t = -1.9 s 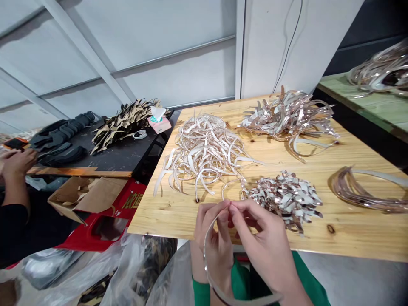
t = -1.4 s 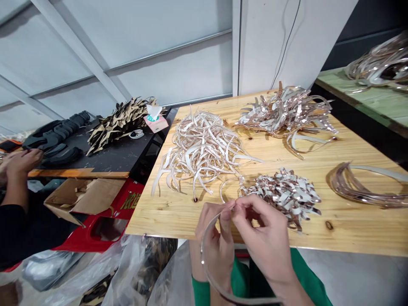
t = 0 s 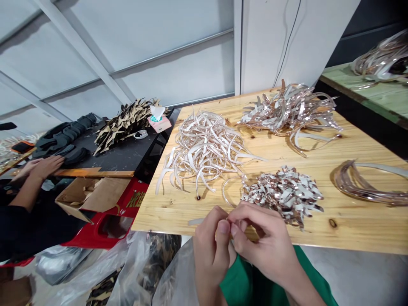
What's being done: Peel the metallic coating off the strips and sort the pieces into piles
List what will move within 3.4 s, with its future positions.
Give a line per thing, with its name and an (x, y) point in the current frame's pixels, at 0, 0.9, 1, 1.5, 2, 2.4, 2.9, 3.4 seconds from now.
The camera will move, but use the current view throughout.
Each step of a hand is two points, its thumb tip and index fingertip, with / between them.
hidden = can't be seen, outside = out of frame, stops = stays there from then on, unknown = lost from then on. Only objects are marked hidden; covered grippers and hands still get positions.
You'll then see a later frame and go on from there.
rose-gold strip with white backing: (199, 222) (222, 223) (216, 221) (217, 225) (229, 221) (240, 228) (226, 229) (241, 229)
left hand: (223, 219)/(233, 234) (194, 211)/(210, 230) (191, 214)/(209, 224) (223, 218)/(228, 235) (216, 214)/(231, 238) (216, 207)/(225, 241) (234, 218)/(241, 233) (233, 210)/(246, 242)
right hand: (230, 225)/(232, 235) (242, 221)/(243, 231) (237, 212)/(238, 226) (224, 221)/(232, 239) (245, 209)/(248, 233) (273, 210)/(278, 245) (259, 206)/(264, 239) (279, 195)/(280, 225)

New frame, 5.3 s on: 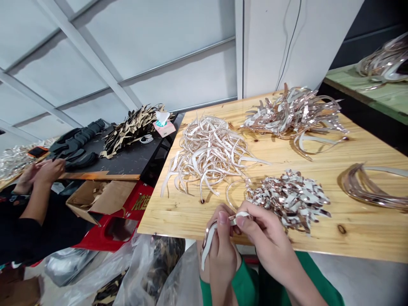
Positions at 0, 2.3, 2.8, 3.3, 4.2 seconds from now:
rose-gold strip with white backing: (212, 229) (211, 226) (223, 219) (216, 225) (218, 238)
left hand: (229, 219)/(227, 227) (220, 212)/(233, 232) (219, 209)/(227, 230) (229, 211)/(236, 211) (224, 218)/(229, 218)
right hand: (235, 212)/(244, 234) (242, 207)/(250, 224) (252, 202)/(260, 219) (252, 196)/(248, 208) (241, 194)/(244, 200)

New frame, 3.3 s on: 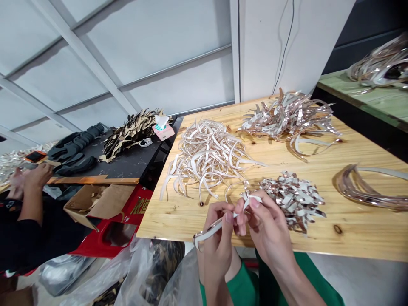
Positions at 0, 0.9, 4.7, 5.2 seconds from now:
rose-gold strip with white backing: (215, 228) (218, 241) (202, 188) (202, 188)
bundle of curved metallic strips: (367, 191) (367, 191) (366, 174) (369, 177)
left hand: (227, 212)/(234, 213) (223, 219)/(227, 220) unknown
right hand: (249, 198)/(246, 210) (239, 196)/(242, 202) outside outside

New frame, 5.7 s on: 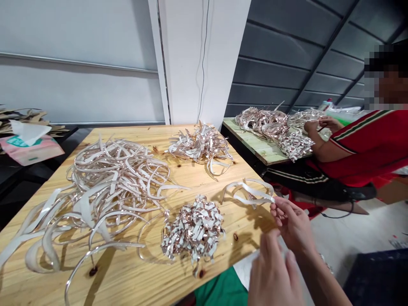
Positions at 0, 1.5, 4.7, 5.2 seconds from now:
bundle of curved metallic strips: (250, 195) (248, 203) stops
left hand: (274, 246)/(274, 223) (232, 278)/(238, 259) outside unknown
right hand: (275, 200)/(273, 200) (240, 267)/(235, 259) (167, 280)/(154, 305) outside

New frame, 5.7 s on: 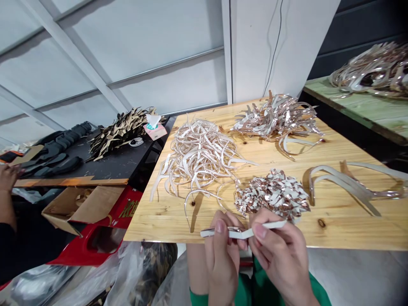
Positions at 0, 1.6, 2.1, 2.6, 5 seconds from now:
rose-gold strip with white backing: (237, 234) (209, 239) (210, 236) (228, 220) (227, 223)
left hand: (220, 220)/(234, 246) (199, 242)/(217, 240) (224, 235)/(221, 225) (221, 217)/(229, 227) unknown
right hand: (251, 217)/(253, 245) (225, 225)/(229, 241) (233, 221)/(236, 242) (241, 208)/(241, 226) (248, 206)/(256, 227)

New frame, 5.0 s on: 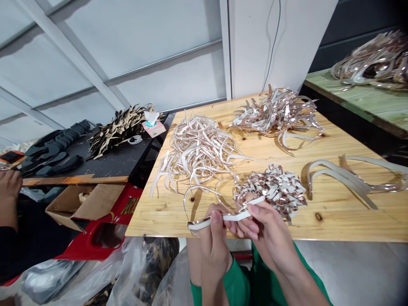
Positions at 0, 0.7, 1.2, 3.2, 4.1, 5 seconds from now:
rose-gold strip with white backing: (224, 218) (217, 214) (171, 225) hidden hidden hidden
rose-gold strip with white backing: hidden hidden hidden outside (193, 235) (182, 216)
right hand: (245, 201)/(252, 222) (238, 201)/(234, 205) (240, 206)/(242, 221) outside (236, 213)/(226, 218) (225, 197)/(216, 198)

